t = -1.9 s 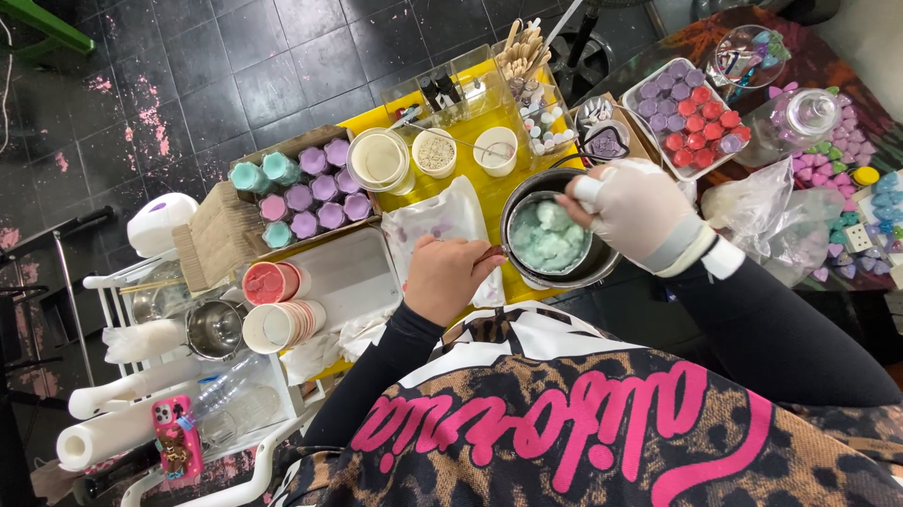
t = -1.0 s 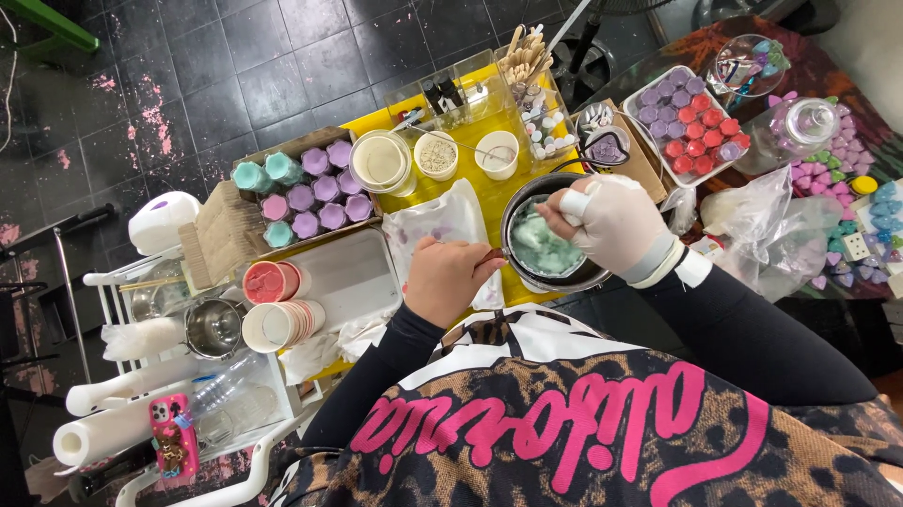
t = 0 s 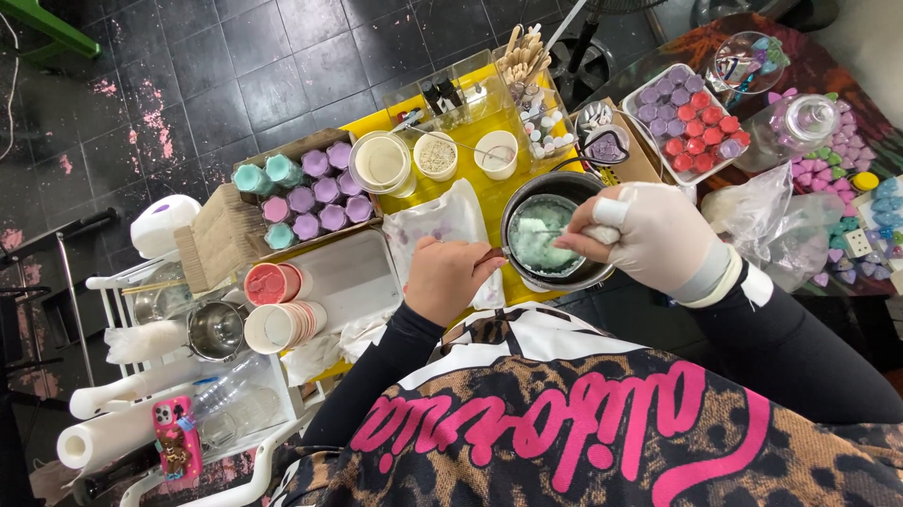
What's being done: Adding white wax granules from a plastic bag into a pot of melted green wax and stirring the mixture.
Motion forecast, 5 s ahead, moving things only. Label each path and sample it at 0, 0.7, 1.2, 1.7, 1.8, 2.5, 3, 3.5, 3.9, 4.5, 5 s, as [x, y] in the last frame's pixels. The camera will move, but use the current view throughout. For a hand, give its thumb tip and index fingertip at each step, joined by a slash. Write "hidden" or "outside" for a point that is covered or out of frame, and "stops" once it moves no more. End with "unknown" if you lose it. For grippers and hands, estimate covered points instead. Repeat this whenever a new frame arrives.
white-handled metal stirring utensil: [576, 232] [595, 242] [534, 244] [578, 218] [583, 230] [550, 231] [593, 223] [602, 226] [582, 227] [550, 177] [586, 185]
right hand: [560, 246]/[578, 231] [586, 242]/[605, 239] [522, 264]/[524, 240] [569, 222]/[580, 211] [574, 235]/[588, 224] [548, 239]/[539, 226] [583, 226]/[592, 220] [598, 232]/[611, 220] [569, 242]/[567, 226] [544, 193]/[547, 176] [582, 182]/[591, 171]

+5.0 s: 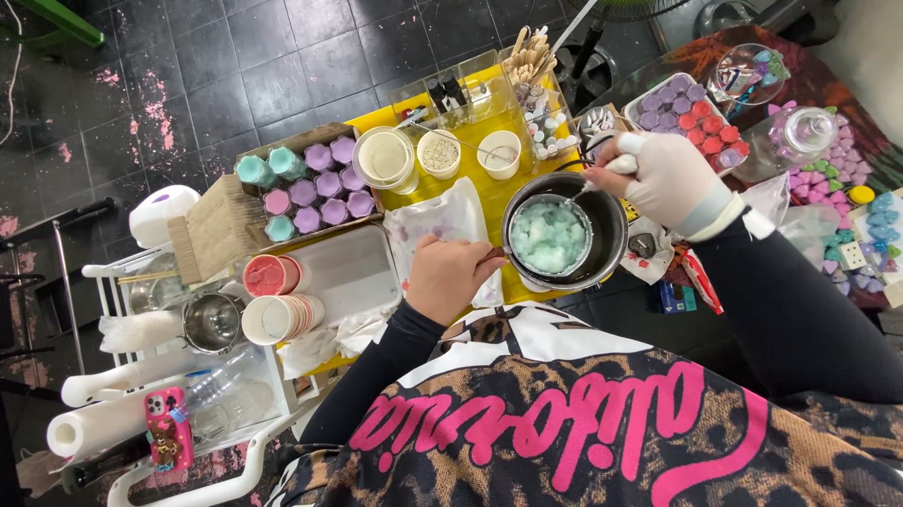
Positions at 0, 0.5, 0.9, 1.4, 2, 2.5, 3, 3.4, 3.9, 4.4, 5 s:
white-handled metal stirring utensil: [591, 186] [616, 239] [607, 245] [598, 185] [619, 214] [592, 239] [598, 237] [619, 227] [570, 240] [576, 248] [591, 240]
right hand: [587, 183]/[596, 172] [612, 222]/[619, 225] [604, 233]/[614, 235] [602, 179]/[601, 175] [636, 194]/[635, 199] [604, 242]/[604, 234] [620, 250]/[620, 239] [631, 230]/[636, 223] [554, 242]/[562, 235] [558, 247]/[571, 242] [574, 233]/[586, 237]

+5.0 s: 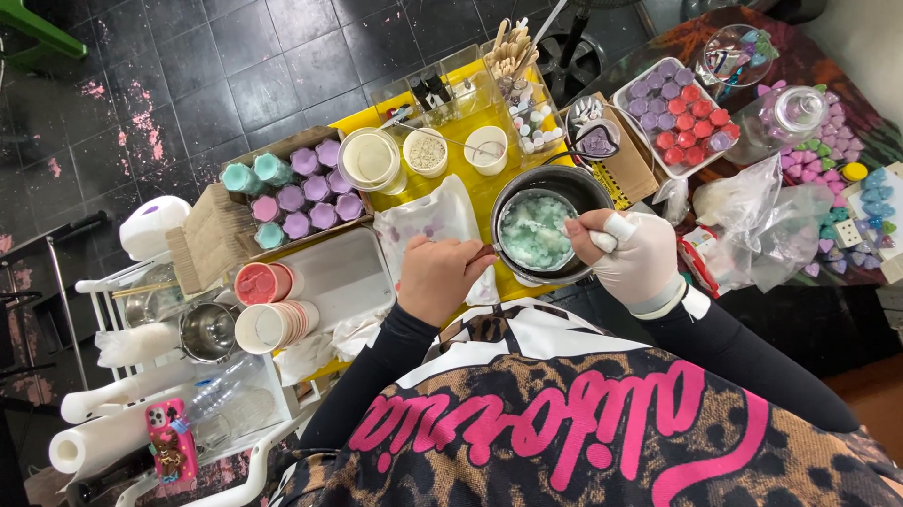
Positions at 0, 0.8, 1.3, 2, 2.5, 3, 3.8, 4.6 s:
white-handled metal stirring utensil: [583, 232] [562, 239] [565, 223] [570, 221] [570, 237] [598, 242] [595, 244] [588, 240]
right hand: [566, 227]/[578, 229] [538, 232]/[553, 234] [550, 212]/[561, 218] [569, 210]/[574, 215] [557, 243]/[569, 233] [597, 236]/[619, 239] [591, 252]/[603, 243] [587, 242]/[589, 239]

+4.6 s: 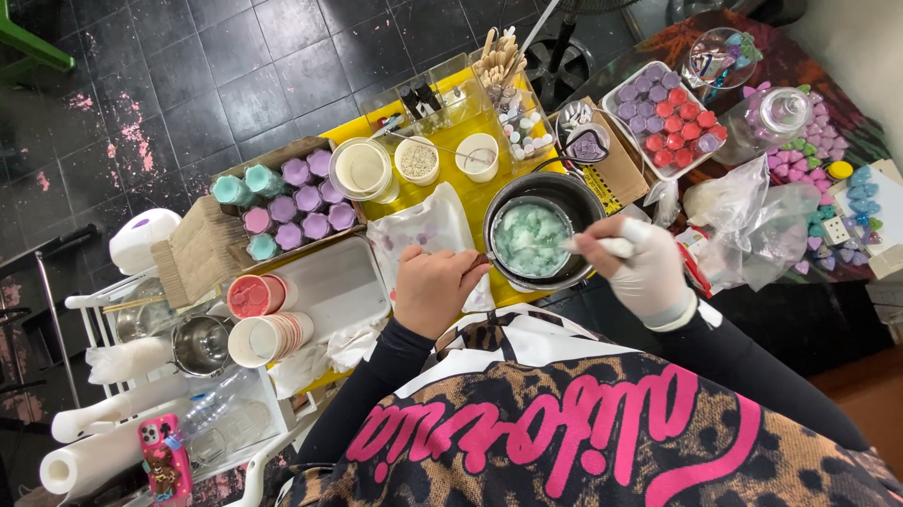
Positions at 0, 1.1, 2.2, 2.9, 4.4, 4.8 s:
white-handled metal stirring utensil: [578, 245] [571, 259] [586, 236] [594, 253] [585, 227] [530, 210]
right hand: [577, 247]/[580, 244] [555, 266]/[563, 259] [582, 233]/[601, 236] [586, 236]/[600, 244] [568, 224]/[586, 229] [512, 210]/[532, 206]

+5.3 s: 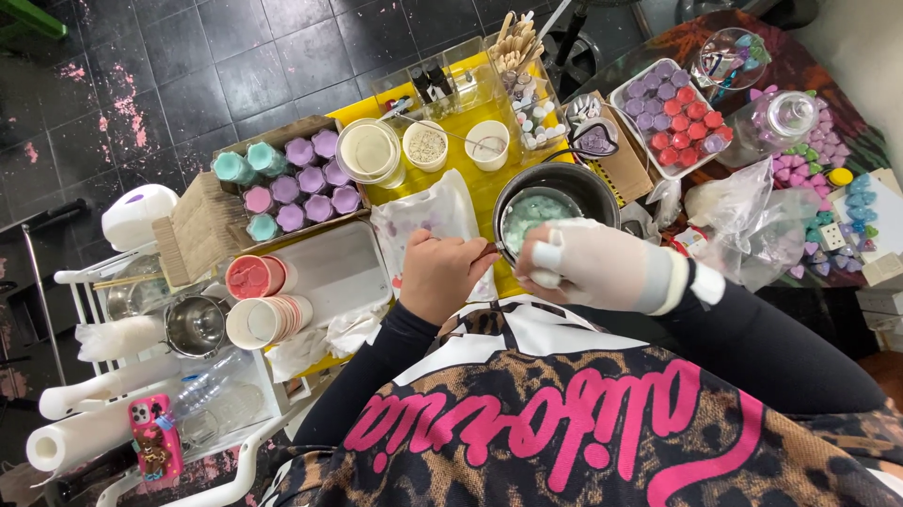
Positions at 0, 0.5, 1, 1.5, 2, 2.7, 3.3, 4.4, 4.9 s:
white-handled metal stirring utensil: [540, 270] [591, 226] [537, 274] [603, 246] [565, 198] [592, 228] [558, 223] [592, 215] [608, 201]
right hand: [522, 282]/[532, 265] [593, 253]/[594, 235] [529, 298]/[529, 291] [617, 284]/[616, 272] [544, 184]/[579, 187] [576, 248]/[591, 236] [536, 223]/[552, 220] [574, 212]/[597, 215] [610, 207]/[620, 199]

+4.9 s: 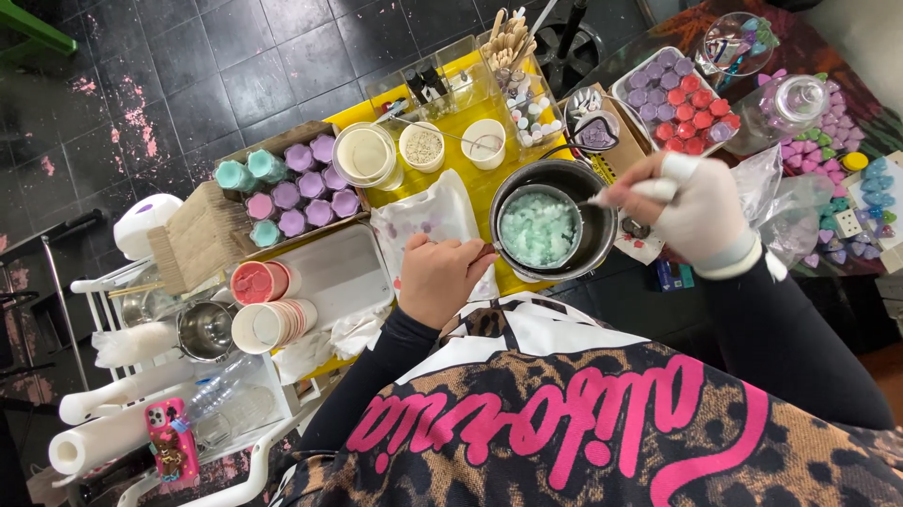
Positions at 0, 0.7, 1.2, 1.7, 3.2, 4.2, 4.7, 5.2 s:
white-handled metal stirring utensil: [607, 199] [627, 228] [608, 210] [611, 264] [628, 255] [606, 218] [642, 207] [618, 214]
right hand: [609, 205]/[619, 196] [650, 200]/[655, 218] [627, 201]/[626, 207] [632, 253]/[635, 262] [660, 282]/[645, 272] [630, 196]/[632, 210] [678, 178]/[688, 194] [644, 213]/[644, 209]

